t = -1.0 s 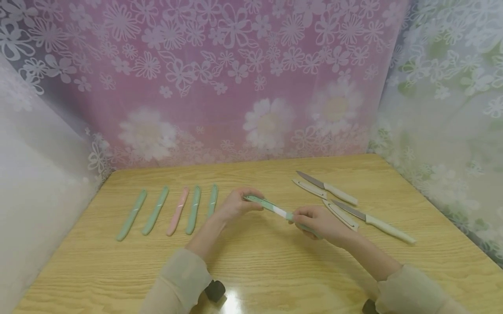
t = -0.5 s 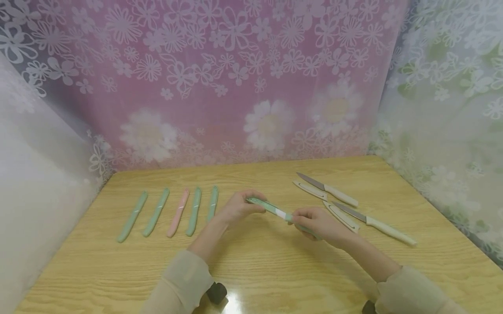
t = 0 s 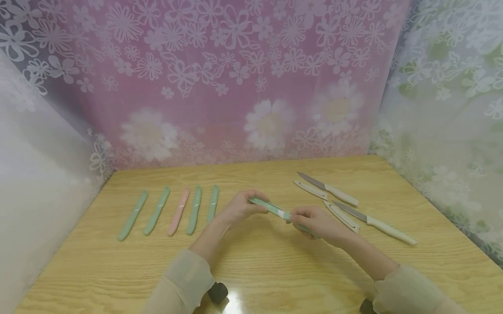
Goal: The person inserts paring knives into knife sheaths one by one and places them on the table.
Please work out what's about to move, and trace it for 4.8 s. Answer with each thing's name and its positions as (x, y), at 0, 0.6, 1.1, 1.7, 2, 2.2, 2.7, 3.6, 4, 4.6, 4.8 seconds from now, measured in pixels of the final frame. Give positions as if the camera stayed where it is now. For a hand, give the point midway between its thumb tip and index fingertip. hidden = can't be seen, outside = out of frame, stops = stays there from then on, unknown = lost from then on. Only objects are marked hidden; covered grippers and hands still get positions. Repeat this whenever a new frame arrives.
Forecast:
green-handled paring knife: (291, 218) (290, 221) (280, 223) (252, 216) (232, 217) (227, 223) (228, 221) (228, 217) stops
green knife sheath: (265, 205) (267, 207) (263, 202) (252, 186) (236, 193) (233, 190) (232, 192) (232, 197) stops
large cream knife sheath: (342, 216) (342, 216) (342, 216) (342, 216) (342, 216) (342, 216) (342, 216) (350, 223) (349, 226) (334, 232) (328, 228)
left hand: (274, 205) (275, 207) (265, 197) (256, 201) (239, 202) (237, 199) (257, 197) (352, 224) (345, 225) (330, 233) (323, 229)
right hand: (296, 222) (292, 224) (280, 225) (274, 224) (297, 230) (309, 234) (330, 225) (378, 220) (379, 221) (380, 226) (380, 227)

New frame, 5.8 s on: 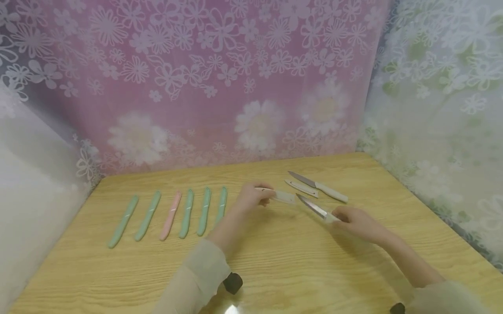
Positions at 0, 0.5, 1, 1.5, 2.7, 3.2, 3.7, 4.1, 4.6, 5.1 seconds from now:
large cream-handled paring knife: (332, 218) (312, 216) (307, 216) (304, 217) (298, 216) (296, 216) (293, 218) (290, 217) (288, 218) (285, 219)
large cream knife sheath: (277, 195) (256, 190) (245, 187) (247, 189) (250, 193) (249, 194) (254, 198) (257, 201) (262, 204) (263, 204)
left hand: (280, 192) (254, 182) (244, 182) (245, 183) (251, 187) (251, 188) (257, 192) (261, 194) stops
right hand: (336, 221) (316, 217) (310, 218) (308, 218) (302, 218) (301, 219) (297, 219) (293, 219) (291, 220) (287, 223)

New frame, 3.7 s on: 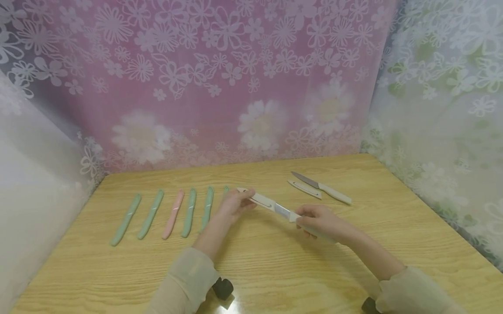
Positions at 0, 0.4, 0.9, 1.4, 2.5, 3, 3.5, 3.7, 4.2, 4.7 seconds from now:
large cream-handled paring knife: (296, 219) (293, 218) (291, 219) (289, 220) (252, 227) (253, 230) (253, 224) stops
large cream knife sheath: (258, 199) (261, 201) (266, 204) (267, 205) (250, 197) (252, 201) stops
small cream knife sheath: (305, 189) (305, 189) (305, 189) (305, 189) (305, 189) (305, 189) (305, 189) (305, 189) (312, 197) (301, 198)
left hand: (261, 192) (264, 194) (267, 197) (267, 195) (252, 202) (256, 200) (291, 192) (307, 190) (314, 198) (304, 202)
right hand: (300, 220) (297, 220) (295, 221) (291, 224) (257, 226) (260, 223) (320, 200) (334, 190) stops

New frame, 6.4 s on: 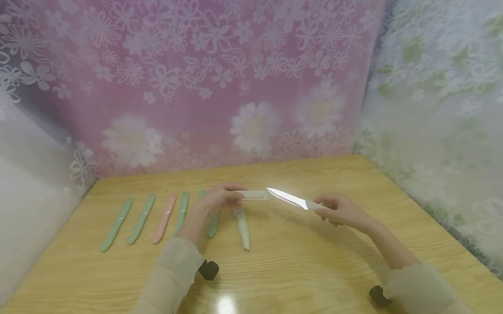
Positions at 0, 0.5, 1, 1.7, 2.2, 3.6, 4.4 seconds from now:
small cream-handled paring knife: (309, 205) (305, 209) (307, 209) (309, 212) (306, 213) (275, 212) (267, 210)
small cream knife sheath: (251, 194) (245, 193) (244, 193) (245, 195) (246, 197) (233, 184) (237, 184)
left hand: (251, 191) (245, 191) (245, 192) (244, 193) (245, 195) (242, 177) (246, 178)
right hand: (318, 207) (316, 211) (317, 211) (317, 214) (315, 214) (281, 213) (272, 212)

